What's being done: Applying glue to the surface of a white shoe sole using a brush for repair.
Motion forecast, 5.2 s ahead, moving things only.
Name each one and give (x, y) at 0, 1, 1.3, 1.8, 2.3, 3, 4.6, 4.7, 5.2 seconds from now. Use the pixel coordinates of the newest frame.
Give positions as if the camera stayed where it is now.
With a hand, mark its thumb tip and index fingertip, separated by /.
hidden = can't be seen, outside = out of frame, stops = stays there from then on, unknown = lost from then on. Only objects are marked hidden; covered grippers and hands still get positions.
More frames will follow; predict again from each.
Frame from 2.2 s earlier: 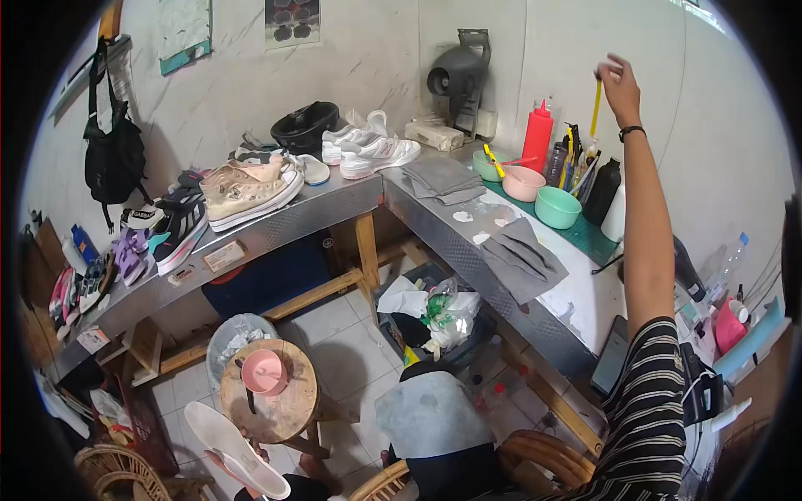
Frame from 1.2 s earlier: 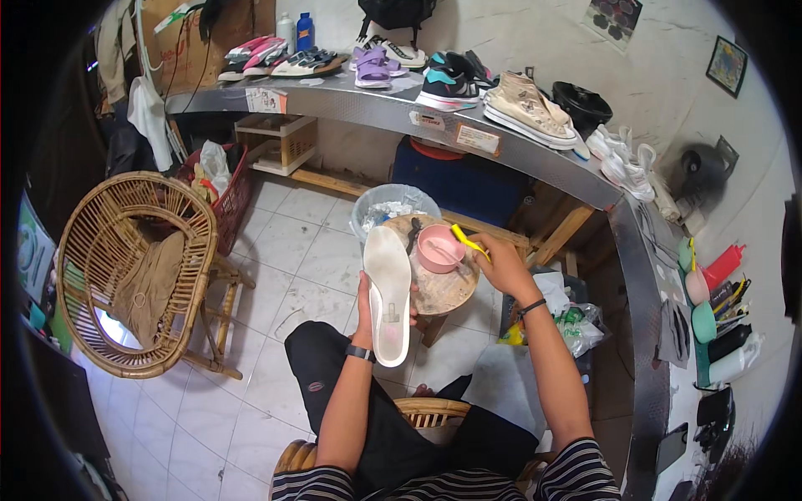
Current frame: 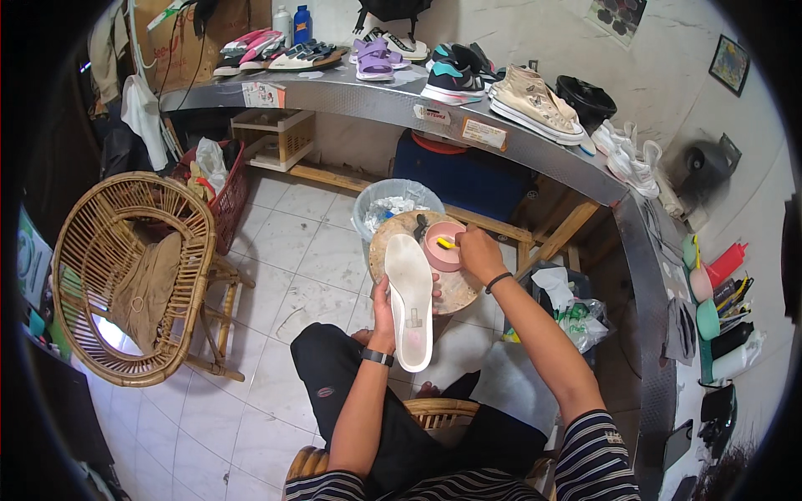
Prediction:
white shoe insole: (411, 301) (404, 279) (407, 260) (393, 256) (413, 294) (423, 309) stops
yellow brush: (450, 244) (443, 244) (443, 245) (445, 243) (442, 246) (410, 263) (432, 277) (439, 282) (418, 267)
left hand: (384, 273)/(426, 265) (384, 260)/(386, 252) (388, 234)/(398, 234) (381, 228)/(387, 230) (393, 275)/(371, 254) (425, 310)/(385, 262) (429, 320)/(391, 267) stops
right hand: (464, 247)/(461, 245) (460, 247)/(456, 244) (461, 249)/(456, 245) (463, 246)/(459, 243) (460, 247)/(454, 245) (435, 282)/(424, 269) (446, 287)/(437, 277) (450, 293)/(442, 284) (443, 288)/(434, 279)

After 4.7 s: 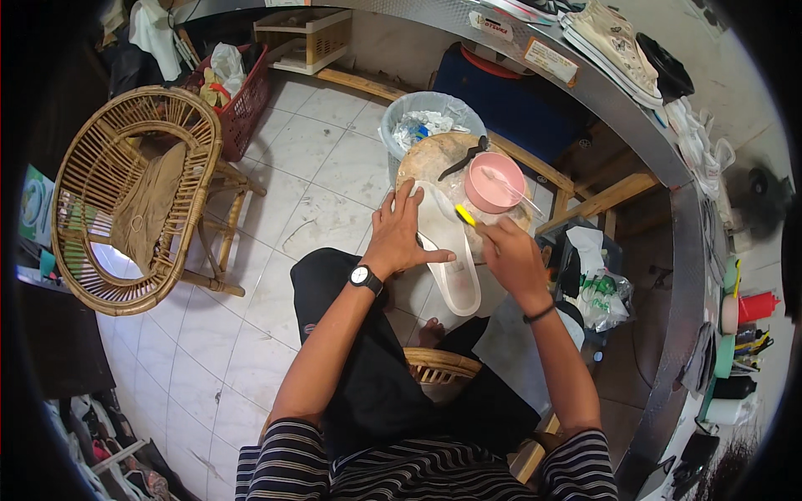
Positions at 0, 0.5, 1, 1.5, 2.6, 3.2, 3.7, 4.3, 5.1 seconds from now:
yellow brush: (470, 219) (448, 197) (462, 225) (466, 219) (452, 224) (437, 187) (449, 222) (441, 190) (452, 199)
right hand: (479, 235)/(472, 223) (474, 228)/(464, 215) (477, 240)/(469, 227) (481, 240)/(474, 229) (463, 235)/(454, 228) (459, 213)/(450, 203) (464, 229)/(454, 220) (461, 214)/(453, 209) (473, 229)/(463, 214)

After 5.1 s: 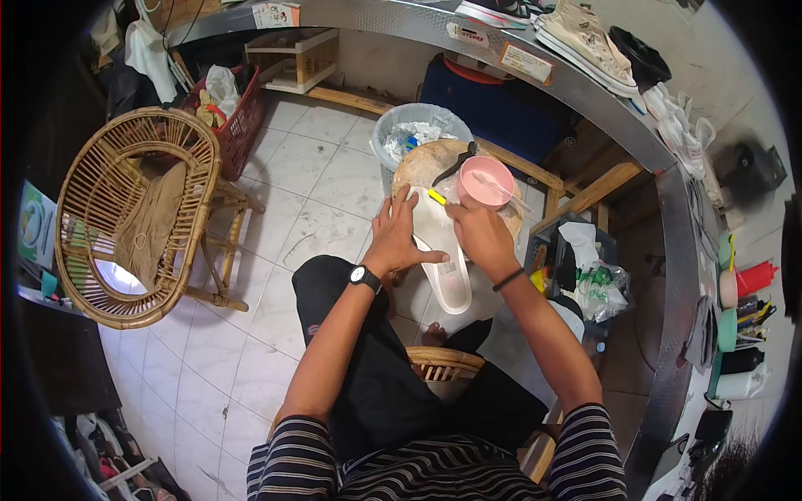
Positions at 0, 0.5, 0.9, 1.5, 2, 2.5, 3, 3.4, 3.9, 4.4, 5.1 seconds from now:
white shoe insole: (440, 249) (446, 246) (451, 246) (446, 253) (450, 252) (453, 261) (450, 261) (453, 262) stops
yellow brush: (441, 200) (484, 178) (486, 184) (437, 205) (445, 231) (441, 212) (442, 229) (446, 237) (440, 208) (448, 211) (454, 213)
left hand: (444, 263)/(410, 196) (444, 237)/(411, 189) (442, 241)/(413, 189) (444, 247)/(414, 190) (447, 243)/(416, 193) (453, 252)/(417, 202) stops
right hand: (463, 227)/(453, 214) (498, 191)/(494, 186) (496, 196)/(492, 183) (450, 227)/(446, 215) (452, 239)/(445, 231) (463, 238)/(455, 227) (454, 245)/(448, 237) (456, 246)/(448, 240) (461, 229)/(450, 216) (474, 236)/(463, 224) (480, 240)/(471, 231)

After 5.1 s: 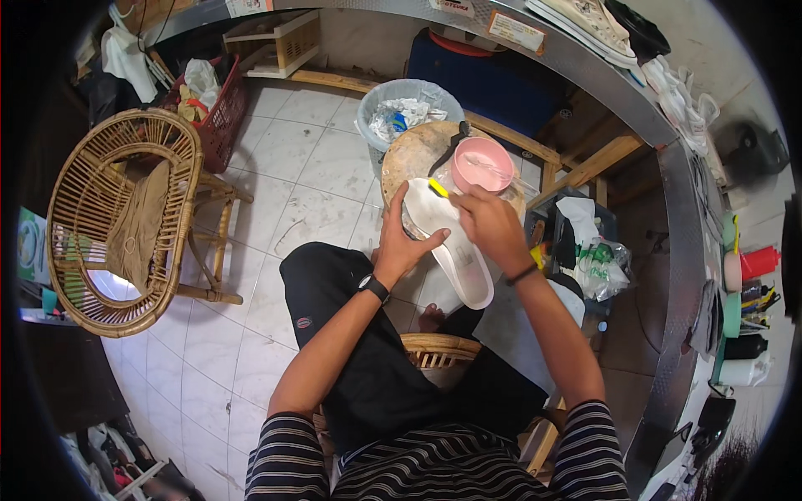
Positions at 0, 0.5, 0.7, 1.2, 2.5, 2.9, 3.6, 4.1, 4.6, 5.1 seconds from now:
yellow brush: (444, 192) (458, 205) (465, 209) (424, 178) (490, 175) (496, 174) (494, 177) (438, 190) (439, 206) (434, 185)
left hand: (446, 235)/(404, 184) (445, 233)/(404, 181) (444, 234)/(405, 185) (442, 234)/(403, 182) (450, 233)/(406, 187) (450, 228)/(412, 192) (465, 257)/(440, 232) (461, 285)/(442, 230) (463, 287)/(447, 234) (465, 292)/(446, 238)
right hand: (473, 220)/(463, 210) (482, 226)/(472, 216) (484, 226)/(474, 217) (447, 206)/(438, 192) (507, 184)/(499, 175) (512, 185)/(504, 176) (511, 184)/(502, 175) (454, 218)/(448, 203) (449, 218)/(442, 210) (454, 215)/(445, 197)

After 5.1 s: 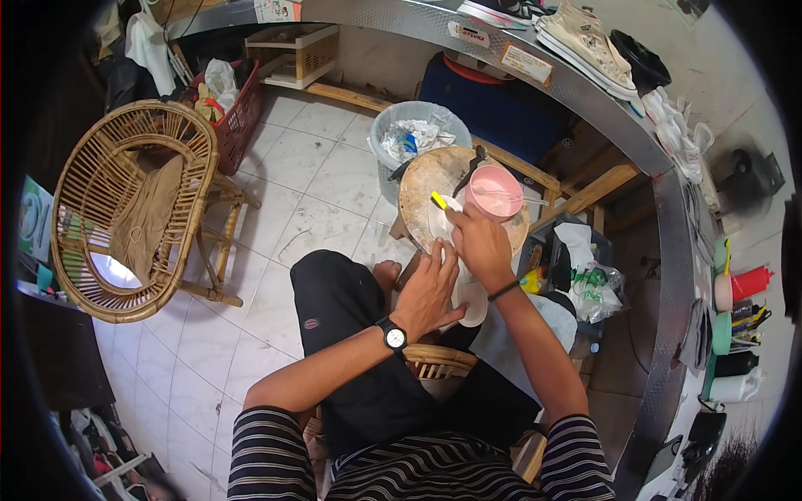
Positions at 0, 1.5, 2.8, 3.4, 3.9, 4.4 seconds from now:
yellow brush: (442, 204) (440, 206) (455, 211) (471, 231) (446, 225) (461, 139)
right hand: (460, 233)/(452, 216) (458, 232)/(449, 216) (468, 232)/(459, 219) (480, 246)/(473, 233) (462, 243)/(459, 232) (478, 155)/(469, 145)

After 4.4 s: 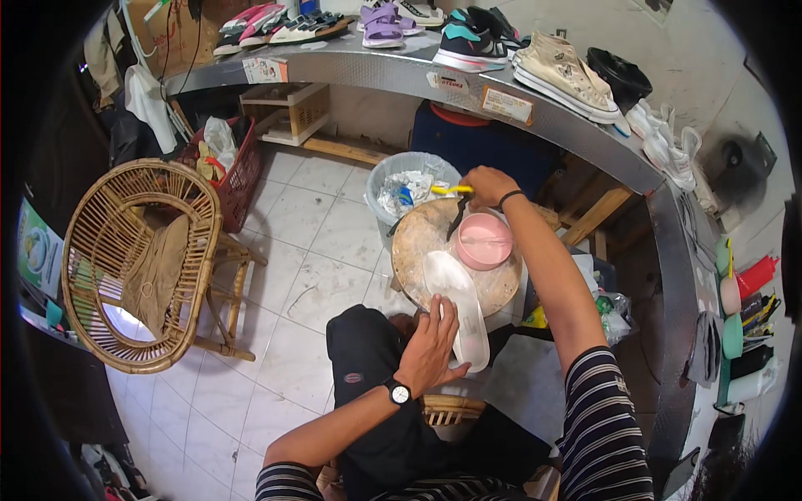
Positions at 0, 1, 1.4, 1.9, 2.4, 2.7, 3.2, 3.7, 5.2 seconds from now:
yellow brush: (452, 189) (479, 177) (485, 239) (486, 249) (433, 260) (435, 268) (431, 270) (435, 277) (430, 256)
right hand: (470, 203)/(460, 195) (481, 205)/(482, 194) (496, 239)/(499, 238) (501, 256)/(496, 247) (456, 282)/(448, 270) (452, 291)/(446, 283) (451, 286)/(443, 277) stops

